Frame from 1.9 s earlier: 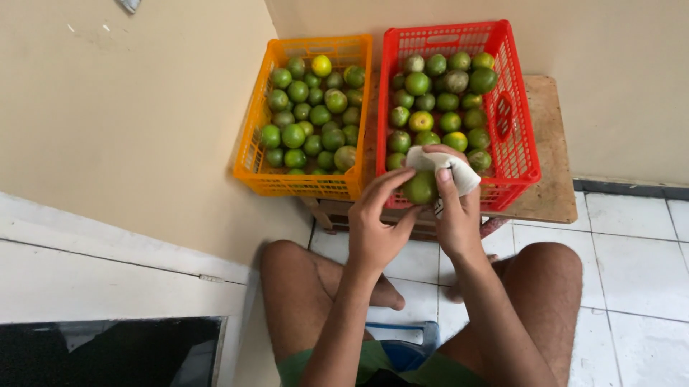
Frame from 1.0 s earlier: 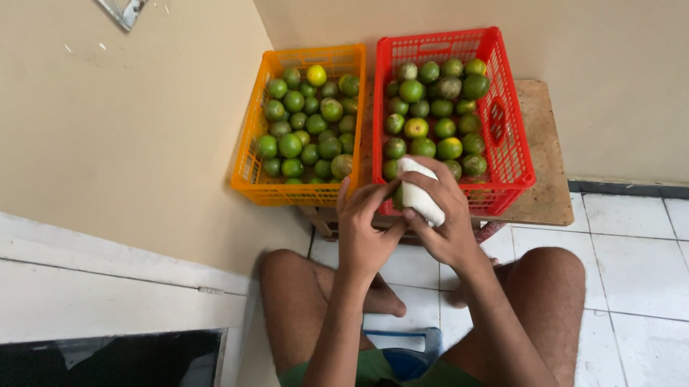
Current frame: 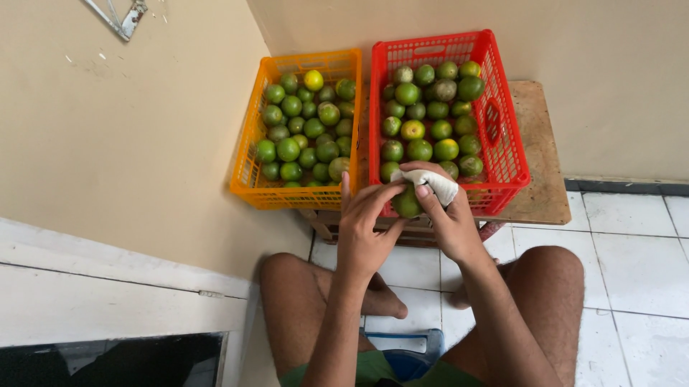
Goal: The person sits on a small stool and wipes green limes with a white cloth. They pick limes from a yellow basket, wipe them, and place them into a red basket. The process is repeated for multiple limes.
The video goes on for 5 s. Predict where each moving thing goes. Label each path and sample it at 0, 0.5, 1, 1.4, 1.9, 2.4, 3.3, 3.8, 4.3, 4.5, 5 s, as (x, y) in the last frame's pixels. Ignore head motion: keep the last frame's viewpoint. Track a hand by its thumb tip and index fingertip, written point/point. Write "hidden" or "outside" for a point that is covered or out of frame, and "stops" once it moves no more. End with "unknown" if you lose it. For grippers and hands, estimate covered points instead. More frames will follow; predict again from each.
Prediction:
white cloth with black lettering: (433, 185) (436, 183) (442, 182) (452, 179) (440, 183) (432, 189) (444, 181) (444, 183) (445, 182) (459, 178) (450, 177)
olive-green lime: (408, 200) (413, 201) (420, 198) (426, 193) (410, 195) (404, 197) (415, 194) (413, 194) (417, 189) (426, 185) (417, 180)
left hand: (413, 211)/(405, 184) (416, 213)/(408, 183) (415, 211)/(416, 183) (430, 212)/(427, 177) (415, 211)/(405, 177) (404, 209)/(403, 175) (415, 211)/(413, 179) (419, 210)/(417, 177) (424, 206)/(417, 167) (430, 202)/(424, 164) (417, 196)/(420, 164)
right hand: (417, 184)/(398, 173) (422, 179)/(404, 173) (434, 181)/(416, 166) (441, 175)/(426, 167) (423, 178)/(413, 166) (415, 190)/(404, 169) (439, 173)/(418, 159) (437, 177)/(418, 163) (432, 180)/(423, 157) (449, 173)/(437, 151) (428, 175)/(422, 153)

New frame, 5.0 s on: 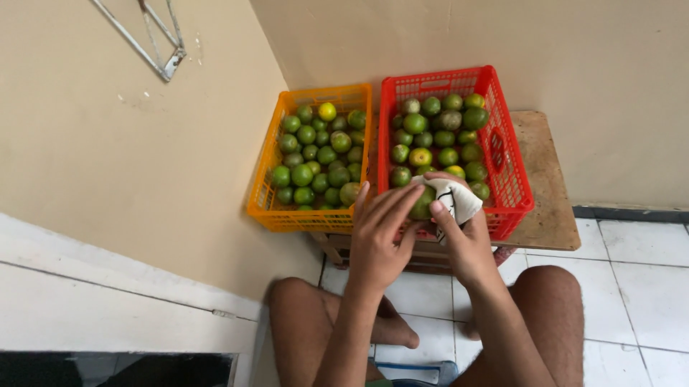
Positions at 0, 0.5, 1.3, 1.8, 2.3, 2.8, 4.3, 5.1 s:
white cloth with black lettering: (453, 200) (454, 192) (482, 180) (461, 187) stops
olive-green lime: (422, 202) (430, 200) (413, 125) (429, 114) (426, 117) stops
left hand: (423, 217)/(424, 187) (431, 209)/(429, 182) (412, 140)/(413, 113) (430, 124)/(426, 100) (426, 134)/(418, 106) (403, 129)/(414, 107) (419, 132)/(422, 109) (424, 133)/(430, 113)
right hand: (432, 198)/(427, 177) (457, 186)/(429, 177) (462, 186)/(478, 156) (445, 192)/(457, 164) stops

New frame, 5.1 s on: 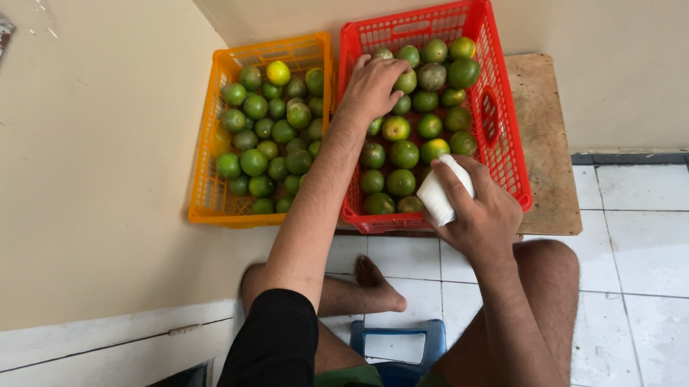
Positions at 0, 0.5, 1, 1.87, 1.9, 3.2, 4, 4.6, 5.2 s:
green lime with yellow patch: (253, 162) (253, 162) (253, 162) hidden hidden hidden (367, 178) (376, 183) (375, 180)
left hand: (402, 98)/(408, 70) (400, 96)/(406, 69) (331, 70)/(318, 43) (277, 189)/(277, 153) (276, 190)/(277, 154) (220, 167)/(226, 169) (394, 182)/(371, 156) (403, 168)/(375, 168) (404, 169)/(376, 160)

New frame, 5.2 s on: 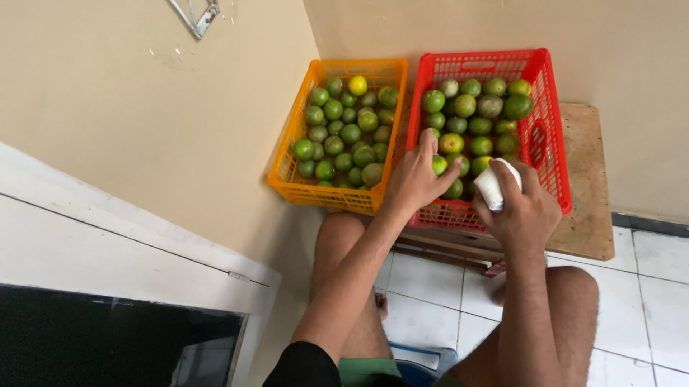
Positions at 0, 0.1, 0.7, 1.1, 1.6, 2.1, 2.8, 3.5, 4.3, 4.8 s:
white cloth with black lettering: (495, 184) (496, 183) (496, 182) (497, 184) (499, 180) (478, 186) (481, 198) (511, 213) (475, 207) (491, 197)
green lime with yellow patch: (437, 164) (436, 164) (435, 162) (420, 174) (451, 178) (445, 190) (450, 198) (442, 191) (452, 202) (456, 200)
left hand: (463, 159)/(438, 152) (460, 159)/(439, 155) (456, 157)/(437, 153) (433, 193)/(419, 157) (467, 196)/(450, 149) (456, 204)/(442, 165) (455, 214)/(449, 176) (444, 206)/(435, 170) (458, 213)/(458, 178) (456, 214)/(457, 177)
right hand: (475, 188)/(491, 160) (475, 187)/(490, 160) (478, 183)/(493, 161) (478, 188)/(492, 161) (480, 187)/(494, 157) (470, 193)/(464, 160) (462, 208)/(462, 170) (487, 221)/(503, 181) (453, 219)/(462, 180) (480, 203)/(464, 174)

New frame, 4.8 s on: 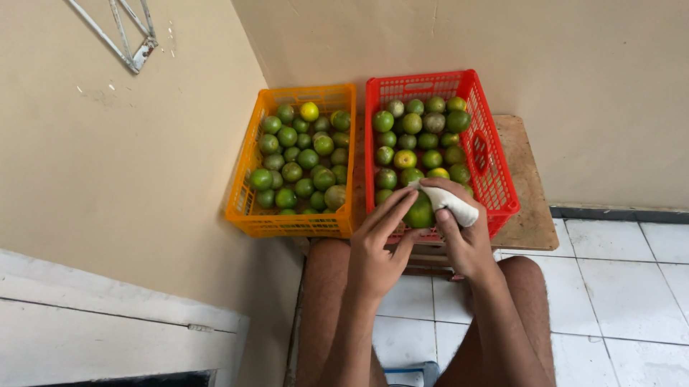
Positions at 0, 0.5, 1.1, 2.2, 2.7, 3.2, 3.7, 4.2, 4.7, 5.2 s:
white cloth with black lettering: (450, 203) (431, 210) (443, 218) (451, 230) (465, 200) (447, 219) (428, 222) (449, 246) (443, 245) (449, 204)
green lime with yellow patch: (419, 210) (408, 209) (414, 213) (417, 223) (396, 208) (404, 212) (406, 211) (420, 231) (422, 227) (412, 220)
left hand: (421, 223)/(417, 187) (412, 221)/(407, 187) (419, 226)/(415, 194) (417, 236)/(413, 206) (393, 227)/(377, 189) (403, 230)/(392, 193) (407, 233)/(398, 194) (426, 249)/(424, 212) (424, 246)/(418, 205) (412, 241)/(401, 192)
right hand: (441, 210)/(422, 185) (411, 220)/(411, 187) (424, 234)/(423, 191) (433, 255)/(428, 206) (464, 220)/(458, 180) (433, 247)/(428, 196) (409, 240)/(410, 196) (430, 276)/(429, 223) (419, 276)/(427, 222) (462, 217)/(424, 184)

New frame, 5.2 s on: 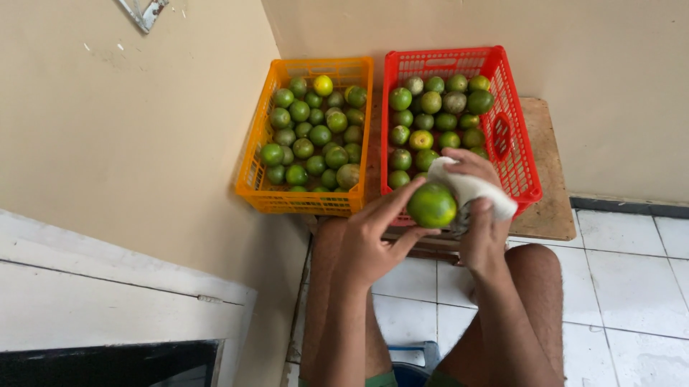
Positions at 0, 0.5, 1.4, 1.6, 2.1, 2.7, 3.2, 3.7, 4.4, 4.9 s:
white cloth with black lettering: (474, 190) (466, 188) (454, 169) (459, 172) (445, 183) (456, 177) (437, 182) (418, 169) (423, 195) (418, 212)
green lime with yellow patch: (432, 205) (421, 193) (404, 185) (405, 186) (408, 186) (416, 190) (405, 186) (396, 195) (387, 176) (391, 181)
left hand: (430, 227)/(423, 176) (428, 212)/(410, 167) (421, 206)/(391, 165) (421, 206)/(393, 164) (421, 206)/(394, 166) (429, 209)/(404, 166) (416, 207)/(400, 173) (397, 217)/(392, 170) (388, 197)/(382, 164) (388, 195)/(384, 162)
right hand: (490, 205)/(447, 168) (493, 199)/(454, 142) (474, 176)/(482, 162) (478, 171)/(490, 158) (456, 188)/(484, 152) (472, 177)/(468, 163) (452, 190)/(455, 169) (410, 216)/(429, 164) (434, 200)/(434, 175) (417, 210)/(420, 163)

